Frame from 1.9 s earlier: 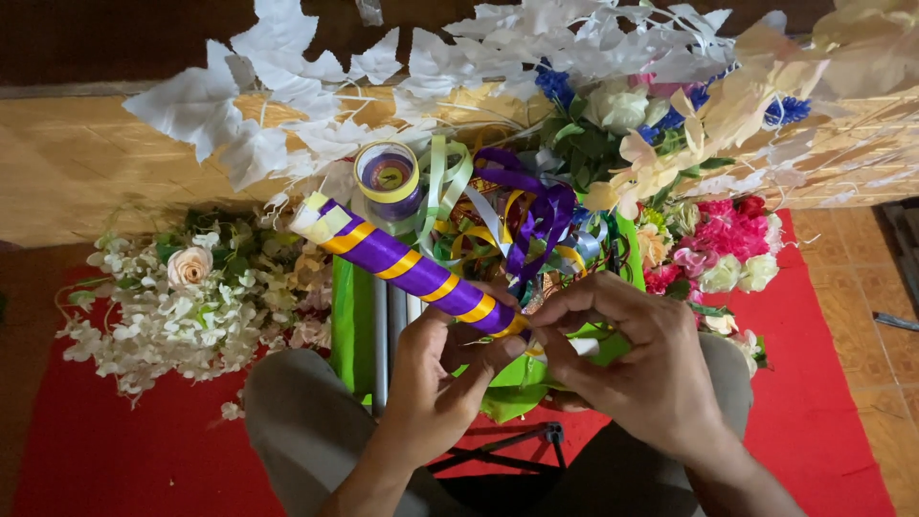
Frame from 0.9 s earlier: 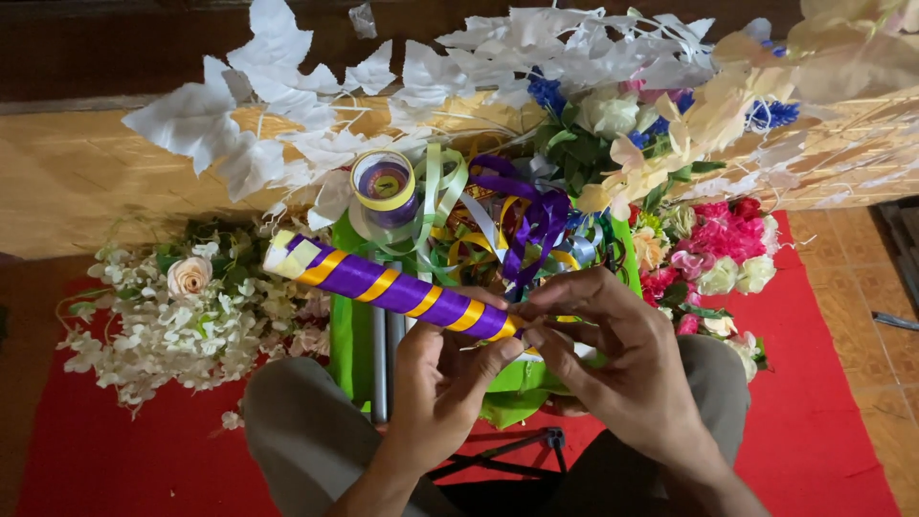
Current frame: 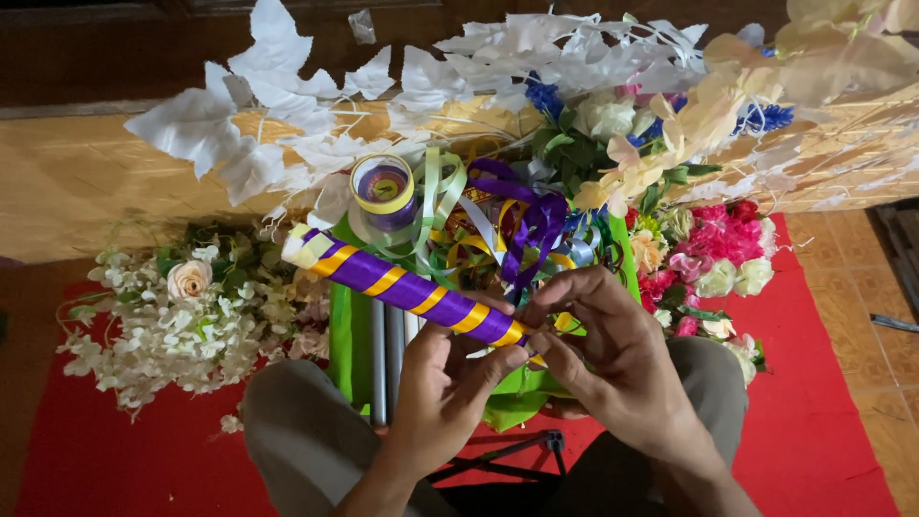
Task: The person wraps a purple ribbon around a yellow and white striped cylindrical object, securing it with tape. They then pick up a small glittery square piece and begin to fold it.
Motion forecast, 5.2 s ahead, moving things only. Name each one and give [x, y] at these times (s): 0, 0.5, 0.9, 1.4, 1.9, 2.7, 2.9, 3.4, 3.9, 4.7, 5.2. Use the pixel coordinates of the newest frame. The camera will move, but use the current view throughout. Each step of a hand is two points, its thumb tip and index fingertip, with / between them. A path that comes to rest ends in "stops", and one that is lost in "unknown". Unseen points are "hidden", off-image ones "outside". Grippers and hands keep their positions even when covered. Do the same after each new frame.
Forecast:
purple and yellow ribbon-wrapped tube: [425, 299] [419, 309] [417, 314] [410, 350] [407, 351] [392, 343] [400, 328] [407, 275] [416, 307] stops
left hand: [520, 352]/[511, 314] [525, 353]/[508, 315] [534, 359]/[514, 320] [536, 372]/[514, 341] [532, 376]/[509, 341] [506, 340]/[491, 317] [504, 319]/[491, 295] [510, 294]/[488, 264] [515, 308]/[497, 283] stops
right hand: [541, 340]/[542, 303] [546, 344]/[545, 305] [549, 350]/[548, 300] [545, 359]/[560, 304] [576, 348]/[599, 297] [519, 323]/[533, 291] [516, 288]/[527, 267] [518, 287]/[502, 272] [515, 288]/[517, 280] [523, 283]/[525, 279] [517, 301]/[524, 284]

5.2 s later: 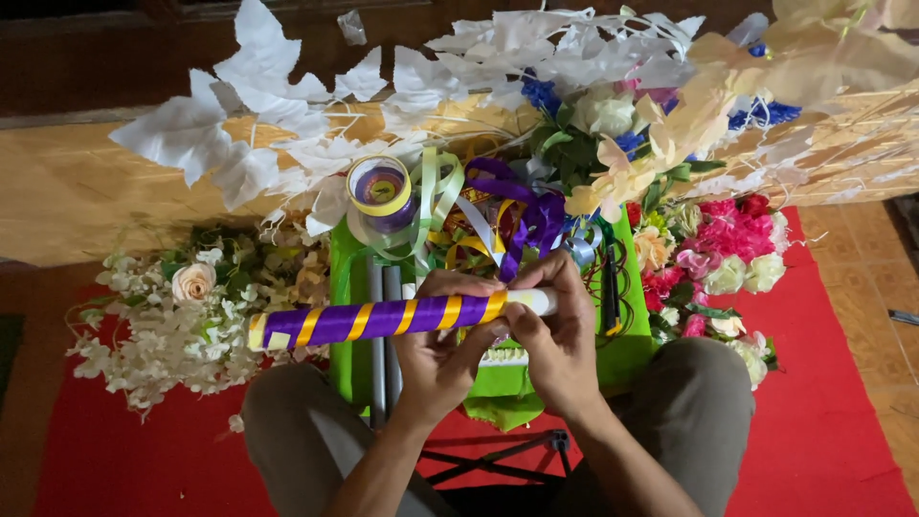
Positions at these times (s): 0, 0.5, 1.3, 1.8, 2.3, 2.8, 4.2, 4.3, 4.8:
purple and yellow ribbon-wrapped tube: [405, 316] [405, 316] [404, 328] [407, 330] [411, 343] [400, 325] [400, 307] [404, 316] [424, 334]
left hand: [510, 320]/[488, 291] [512, 321]/[491, 292] [512, 323]/[491, 295] [512, 321]/[492, 296] [514, 325]/[494, 300] [510, 328]/[485, 296] [510, 323]/[488, 286] [508, 325]/[486, 290] [523, 334]/[503, 300]
right hand: [512, 307]/[519, 288] [531, 296]/[525, 284] [518, 307]/[524, 291] [526, 301]/[528, 284] [525, 291]/[531, 292] [515, 310]/[517, 289] [524, 291]/[513, 287] [513, 303]/[515, 290] [533, 293]/[543, 310]

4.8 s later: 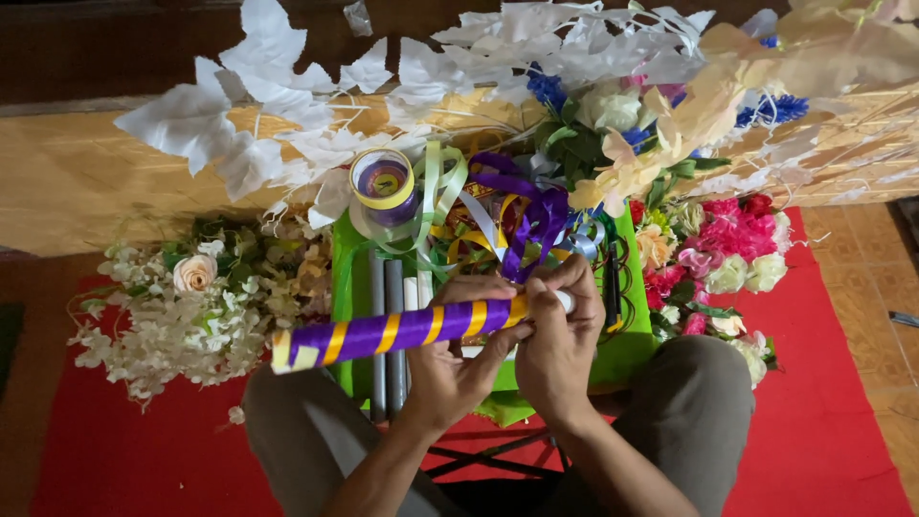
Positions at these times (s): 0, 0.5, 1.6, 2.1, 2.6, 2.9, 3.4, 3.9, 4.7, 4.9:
purple and yellow ribbon-wrapped tube: [425, 326] [423, 317] [414, 302] [417, 306] [396, 269] [416, 243] [461, 313] [398, 299] [406, 313] [409, 315]
left hand: [524, 327]/[505, 293] [523, 326]/[505, 290] [520, 314]/[499, 285] [525, 316]/[502, 285] [484, 293]/[462, 257] [482, 290]/[476, 273] [493, 329]/[497, 276] [418, 271]/[418, 247] [430, 264]/[435, 250] [433, 270]/[439, 250]
right hand: [535, 287]/[544, 304] [536, 281]/[540, 299] [521, 292]/[528, 288] [526, 286]/[533, 288] [520, 278]/[509, 257] [552, 253]/[531, 243] [515, 293]/[501, 260] [565, 296]/[553, 281] [552, 287]/[563, 284] [568, 296]/[575, 280]

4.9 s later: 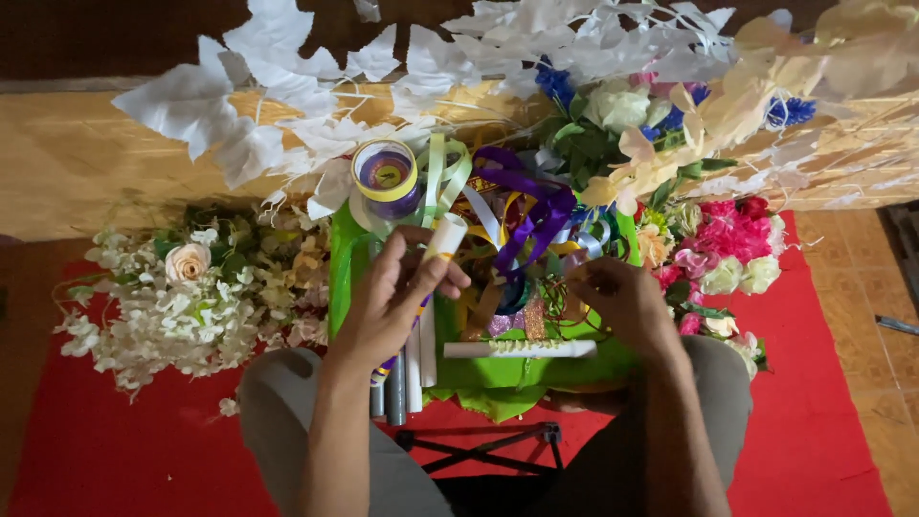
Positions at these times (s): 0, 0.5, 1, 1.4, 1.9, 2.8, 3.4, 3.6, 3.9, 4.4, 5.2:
purple and yellow ribbon-wrapped tube: [416, 309] [483, 288] [491, 295] [483, 306] [434, 336] [430, 339] [425, 337] stops
copper glitter square piece: [574, 264] [517, 304] [542, 326] [510, 287] [519, 294] [525, 304] [525, 311] [521, 311] [517, 311] [519, 316] [519, 338]
left hand: [443, 263]/[448, 243] [474, 304]/[491, 308] [483, 301]/[501, 314] [478, 298]/[480, 342] [513, 305]/[498, 301] [515, 326]/[505, 306] [511, 312]/[497, 315] [506, 311]/[493, 321] [502, 310]/[491, 317] [506, 315]/[495, 322] [521, 342]/[501, 330]
right hand: [571, 293]/[579, 276] [531, 328]/[525, 317] [536, 315]/[528, 310] [527, 313]/[524, 311] [516, 319]/[515, 302] [527, 319]/[522, 285] [520, 330]/[517, 294] [522, 329]/[517, 295] [518, 333]/[516, 290] [519, 332]/[517, 308] [535, 327]/[520, 315]

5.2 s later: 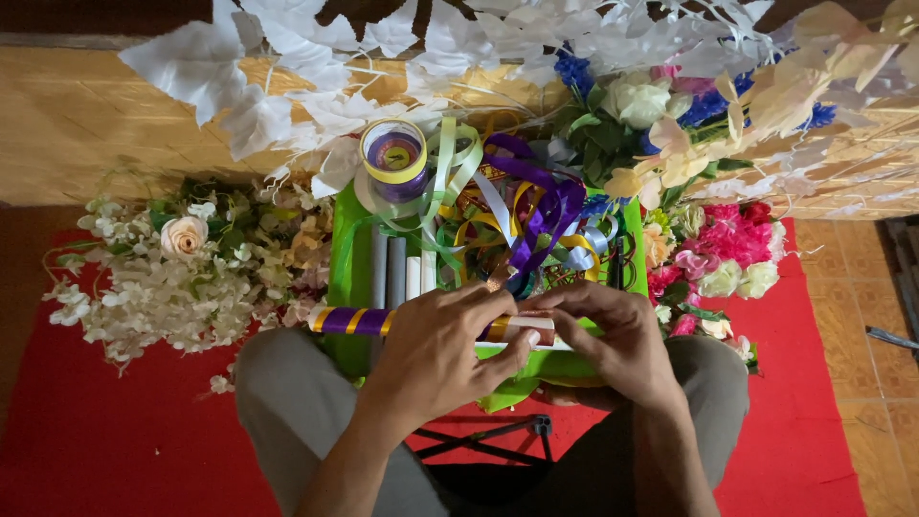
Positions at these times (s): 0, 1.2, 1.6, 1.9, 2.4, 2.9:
purple and yellow ribbon-wrapped tube: [431, 326] [438, 305] [438, 288] [427, 280] stops
copper glitter square piece: [531, 329] [528, 283] [512, 254] [496, 239] [498, 244] [502, 247]
left hand: [535, 332]/[512, 320] [519, 297]/[515, 282] [505, 280]/[502, 274] [488, 264]/[486, 265] [490, 266]/[482, 270] [497, 270]/[489, 272]
right hand: [547, 318]/[532, 305] [524, 298]/[527, 266] [510, 273]/[516, 240] [501, 258]/[507, 220] [501, 263]/[512, 220] [506, 265]/[516, 225]

